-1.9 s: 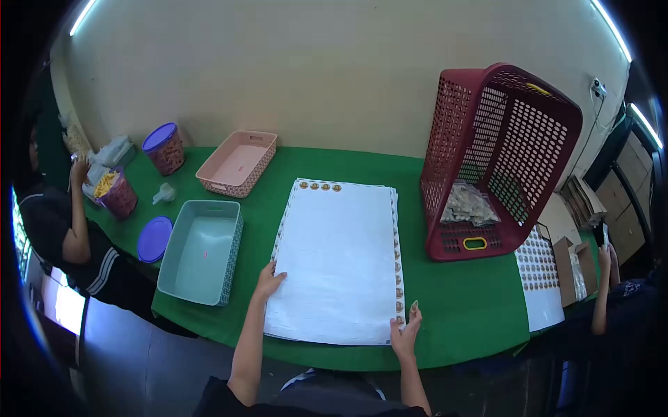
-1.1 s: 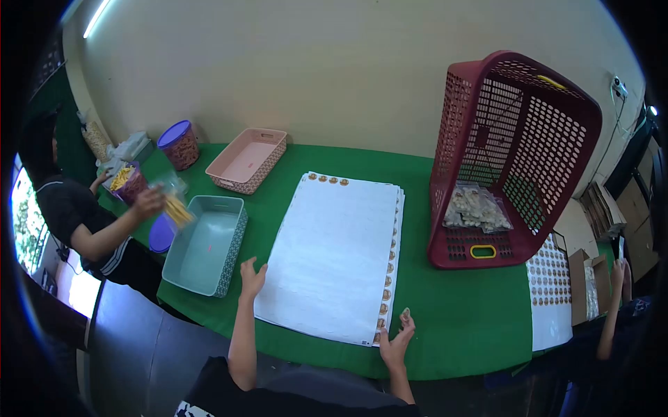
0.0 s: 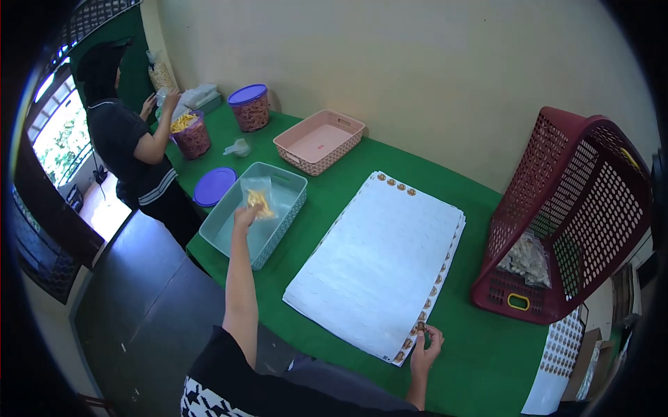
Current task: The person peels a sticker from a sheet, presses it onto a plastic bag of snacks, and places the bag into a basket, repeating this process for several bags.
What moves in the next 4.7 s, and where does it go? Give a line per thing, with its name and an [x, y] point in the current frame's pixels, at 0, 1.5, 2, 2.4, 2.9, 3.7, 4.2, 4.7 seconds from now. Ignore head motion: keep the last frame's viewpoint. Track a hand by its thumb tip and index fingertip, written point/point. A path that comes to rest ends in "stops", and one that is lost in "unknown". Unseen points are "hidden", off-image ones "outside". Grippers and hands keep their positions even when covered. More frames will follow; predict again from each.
clear zip bag of yellow snack sticks: [259, 200] [425, 275] [428, 262] [425, 294] [411, 314] [392, 316] [384, 332] [388, 339]
round brown logo sticker: [422, 326] [420, 284] [425, 274] [421, 299] [405, 317] [386, 321] [381, 333] [388, 340]
left hand: [263, 208]/[254, 208] [424, 293]/[421, 275] [419, 287]/[411, 272] [421, 308]/[412, 293] [406, 315]/[400, 303] [383, 294]/[385, 279] [400, 301]/[398, 300] [409, 312]/[409, 311]
right hand: [422, 334]/[425, 332] [437, 301]/[426, 286] [422, 297]/[417, 276] [437, 290]/[471, 269] [410, 314]/[406, 319] [389, 319]/[389, 305] [377, 331]/[384, 315] [414, 313]/[409, 302]

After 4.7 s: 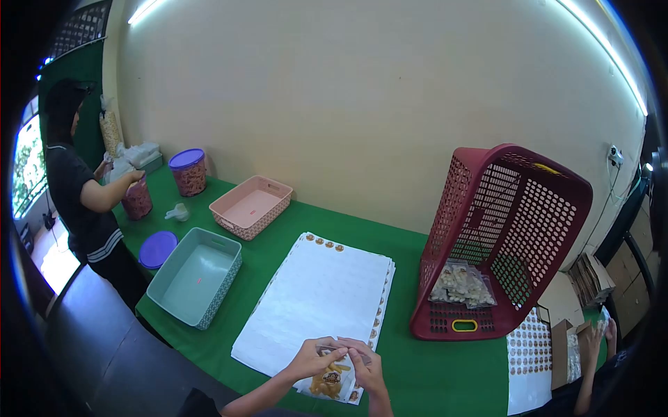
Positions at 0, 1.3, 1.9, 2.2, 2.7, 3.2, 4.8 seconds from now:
clear zip bag of yellow snack sticks: [330, 375] [351, 351] [322, 373] [322, 369] [327, 354] [327, 352] [433, 328]
round brown logo sticker: [331, 377] [344, 357] hidden hidden hidden [329, 356] [435, 325]
left hand: [344, 351]/[345, 350] [348, 363]/[343, 328] [326, 354]/[326, 355] [324, 352]/[325, 354] [321, 343]/[324, 342] [330, 351]/[329, 330] unknown
right hand: [349, 350]/[342, 341] [371, 355]/[369, 344] [334, 355]/[332, 352] [332, 358]/[329, 355] [340, 359]/[340, 360] [345, 353]/[347, 340] [443, 337]/[442, 339]

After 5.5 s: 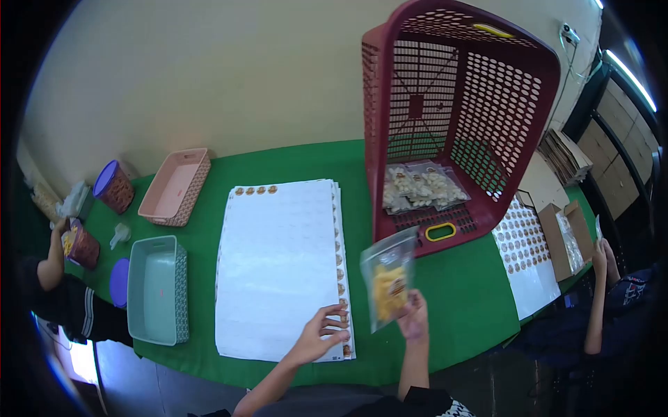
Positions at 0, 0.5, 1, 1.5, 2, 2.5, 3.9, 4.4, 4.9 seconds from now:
clear zip bag of yellow snack sticks: [389, 281] [360, 270] [317, 270] [311, 281] [298, 271] [288, 284] [287, 288] [291, 288] [373, 294]
round brown logo sticker: [397, 287] [363, 277] [320, 273] [314, 284] [302, 274] [291, 285] [288, 288] [294, 291] [369, 308]
left hand: [343, 330]/[339, 308] [358, 298]/[356, 286] [320, 295]/[315, 282] [315, 307]/[311, 295] [301, 296]/[297, 300] [292, 304]/[290, 301] [291, 310]/[290, 305] [295, 310]/[294, 302] [334, 324]/[330, 307]
right hand: [407, 301]/[407, 290] [425, 178]/[434, 173] [389, 179]/[411, 172] [401, 193]/[422, 184] [375, 190]/[389, 177] [409, 202]/[418, 186] [419, 212]/[423, 200] [420, 211]/[422, 200] [380, 321]/[378, 306]

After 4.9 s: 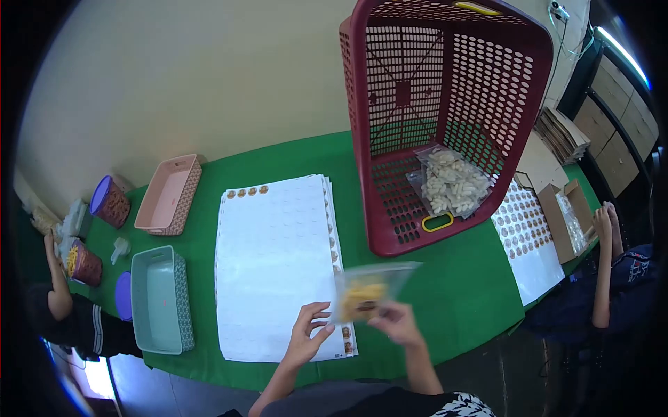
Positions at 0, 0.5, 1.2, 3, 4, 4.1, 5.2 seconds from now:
clear zip bag of yellow snack sticks: [367, 292] [390, 214] [388, 231] stops
round brown logo sticker: [264, 189] [264, 189] [264, 189] [264, 189] [268, 161] [269, 155] [330, 350]
left hand: [330, 325]/[326, 307] [269, 334]/[267, 325] [261, 293]/[243, 282] unknown
right hand: [377, 319]/[375, 303] [405, 224]/[405, 228] [288, 288]/[287, 282] [259, 212]/[264, 196] [261, 186]/[264, 168] [260, 180]/[264, 162] [329, 357]/[325, 350]

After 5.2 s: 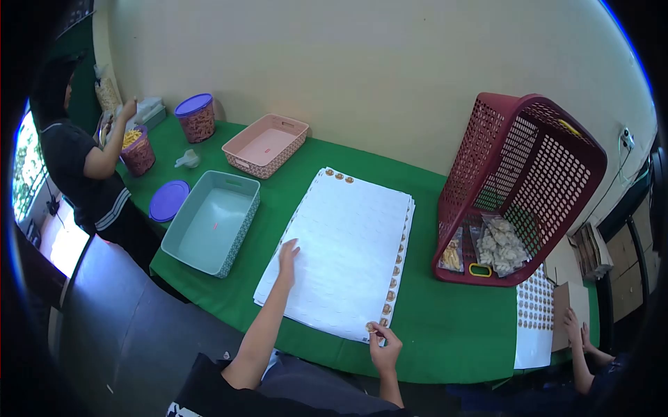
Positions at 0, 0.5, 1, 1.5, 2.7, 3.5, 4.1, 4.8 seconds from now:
round brown logo sticker: [372, 328] [376, 306] [401, 291] [401, 307] [372, 273] [324, 218] [323, 221] [304, 229]
large white sticker sheets: [340, 253] [340, 253] [340, 253] [344, 253] [344, 252] [356, 247] [355, 246] [342, 249]
left hand: [294, 245]/[296, 242] [262, 278]/[255, 272] [262, 284]/[258, 273] [273, 294]/[273, 277] [278, 272]/[276, 264] [255, 271]/[258, 266] [278, 284]/[278, 283] [225, 265]/[226, 246]
right hand: [372, 333]/[373, 324] [377, 306]/[381, 301] [367, 298]/[403, 292] [364, 316]/[404, 308] [341, 289]/[370, 271] [315, 240]/[329, 217] [307, 239]/[327, 220] [285, 246]/[304, 227]

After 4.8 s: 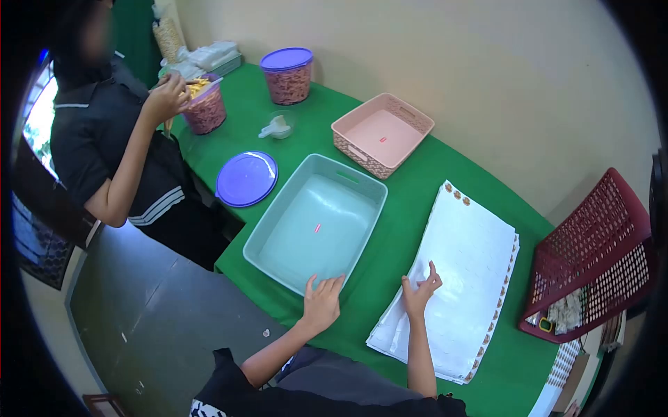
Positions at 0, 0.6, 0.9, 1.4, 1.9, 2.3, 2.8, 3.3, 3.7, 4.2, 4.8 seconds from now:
clear zip bag of yellow snack sticks: hidden [312, 226] [316, 226] [321, 227] [429, 304] [454, 356] [501, 375] [526, 379] [524, 385] [512, 373] [510, 382]
round brown logo sticker: [431, 265] [424, 267] [424, 269] [435, 272] [445, 338] [447, 361] [489, 379] [515, 383] [514, 389] [503, 375] [497, 383]
left hand: [334, 298]/[341, 276] [270, 234]/[263, 224] [318, 242]/[292, 221] [327, 223]/[307, 206] [420, 298]/[421, 274] [444, 378]/[452, 329] [490, 390]/[498, 354] [514, 392]/[520, 368] [520, 390]/[517, 377] [510, 372]/[504, 367] [517, 362]/[516, 357]
right hand: [406, 279]/[432, 263] [401, 282]/[425, 267] [402, 281]/[426, 267] [429, 278]/[437, 270] [452, 341]/[456, 337] [454, 365]/[454, 362] [494, 384]/[494, 382] [519, 385]/[530, 379] [520, 383]/[516, 381] [510, 373]/[506, 363] [498, 383]/[494, 374]

